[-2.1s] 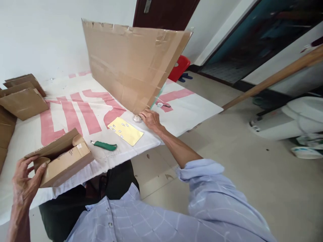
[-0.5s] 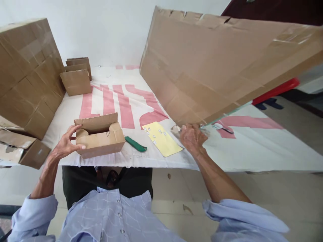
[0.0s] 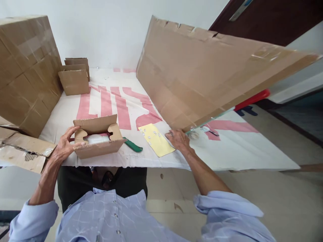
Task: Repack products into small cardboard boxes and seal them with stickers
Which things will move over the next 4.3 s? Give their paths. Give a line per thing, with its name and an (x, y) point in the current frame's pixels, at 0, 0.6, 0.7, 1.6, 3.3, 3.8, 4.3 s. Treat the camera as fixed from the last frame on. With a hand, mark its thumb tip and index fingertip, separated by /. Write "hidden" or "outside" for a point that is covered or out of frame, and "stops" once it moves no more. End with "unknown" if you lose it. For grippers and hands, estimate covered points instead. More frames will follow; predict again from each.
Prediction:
small cardboard box: (97, 138) (100, 141) (100, 143) (98, 148) (104, 143) stops
pink and white wipes pack: (98, 139) (98, 139) (96, 142) (103, 129) (88, 107) (84, 86) (82, 61)
left hand: (86, 141)/(82, 128) (90, 157)/(80, 125) (90, 157)/(80, 126) (91, 151)/(77, 120) (78, 99)/(80, 104) (63, 72)/(73, 79) (37, 30)/(67, 48)
right hand: (169, 133)/(169, 132) (127, 126)/(123, 124) (103, 142)/(100, 137) (109, 124)/(103, 111) unknown

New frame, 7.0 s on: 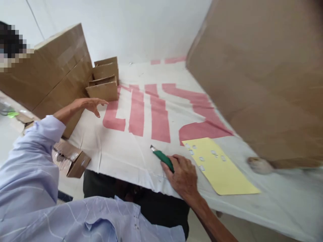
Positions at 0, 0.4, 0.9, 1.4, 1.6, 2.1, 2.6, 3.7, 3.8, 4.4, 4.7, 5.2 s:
small cardboard box: (71, 159) (71, 161) (121, 155) (119, 156) (120, 156) (120, 159) (121, 155) (121, 155) (122, 156) (123, 154) (124, 153) (116, 146)
green utility knife: (163, 157) (162, 161) (158, 157) (159, 156) (167, 145) (116, 152) (153, 147) (167, 164) stops
left hand: (98, 119)/(106, 105) (52, 171)/(72, 145) (118, 167)/(117, 140) (99, 158)/(96, 148) (99, 158)/(99, 146) (101, 161)/(102, 145) (100, 160)/(100, 144) (106, 152)/(104, 141) (107, 152)/(104, 141) (106, 155)/(103, 142) (106, 155)/(102, 144) (109, 147)/(103, 136)
right hand: (163, 162)/(165, 159) (163, 165)/(165, 161) (161, 161)/(161, 157) (162, 159)/(161, 156) (171, 149)/(166, 148) (118, 149)/(125, 154) (147, 140)/(161, 142) (122, 133)/(123, 136) (122, 132)/(129, 137) (123, 134)/(136, 132) (131, 113)/(134, 120) (297, 148)/(276, 150)

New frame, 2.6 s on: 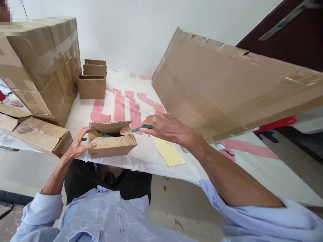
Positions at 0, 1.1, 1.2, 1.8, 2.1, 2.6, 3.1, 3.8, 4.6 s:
small cardboard box: (112, 140) (114, 139) (115, 139) (117, 137) (118, 137) (114, 132) (117, 130) (116, 131) (118, 139)
green utility knife: (141, 128) (144, 148) stops
left hand: (94, 144)/(94, 131) (102, 135)/(99, 127) (103, 136)/(99, 127) (102, 138)/(99, 128) (102, 138)/(98, 129) (104, 131)/(98, 122) (104, 131)/(99, 121) (105, 132)/(98, 123) (104, 147)/(99, 134)
right hand: (136, 124)/(145, 127) (116, 120)/(116, 123) (118, 119)/(122, 123) (118, 120)/(128, 119) (126, 103)/(126, 110) (204, 134)/(197, 136) (193, 137)/(187, 139) (188, 139)/(184, 139) (170, 132)/(165, 129)

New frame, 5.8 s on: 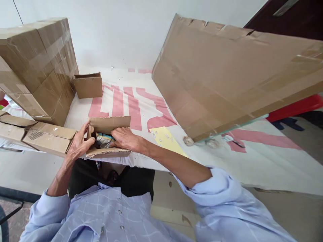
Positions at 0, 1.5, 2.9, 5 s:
cartoon-printed soft packet: (104, 141) (94, 100) (96, 105) hidden
left hand: (93, 139)/(91, 121) (80, 96)/(76, 98) (87, 102)/(87, 103) (86, 102)/(86, 100)
right hand: (110, 145)/(114, 140) (113, 97)/(111, 93) unknown

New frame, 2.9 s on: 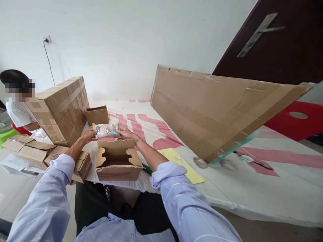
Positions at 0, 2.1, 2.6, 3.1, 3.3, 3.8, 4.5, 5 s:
small cardboard box: (118, 161) hidden (98, 121) (98, 116) stops
green utility knife: (147, 169) (147, 169) (147, 169) (147, 169) (147, 169) (145, 166) (134, 149) (129, 148)
small cardboard box: (73, 163) (73, 163) (73, 163) (112, 171) (114, 165) (119, 155) (128, 157) (126, 157)
left hand: (98, 128)/(99, 129) (98, 128)/(98, 126) (105, 129)/(104, 128) (106, 126)/(105, 123) (90, 165)/(103, 148) (104, 165)/(107, 146) (121, 168)/(112, 151) (121, 167)/(113, 155)

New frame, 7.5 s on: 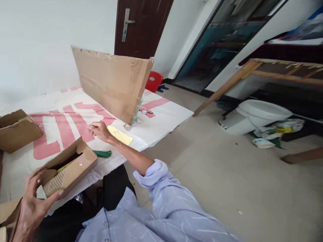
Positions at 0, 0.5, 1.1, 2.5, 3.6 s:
small cardboard box: (67, 169) (66, 168) (70, 171) (70, 172) (71, 176)
left hand: (61, 187)/(46, 172) (59, 185)/(46, 170) (63, 190)/(48, 172) (64, 196)/(46, 172) (68, 195)/(46, 170)
right hand: (88, 125)/(89, 130) (127, 122)/(127, 125) (126, 133)/(126, 132) (127, 130)/(127, 129) (80, 177)/(76, 172)

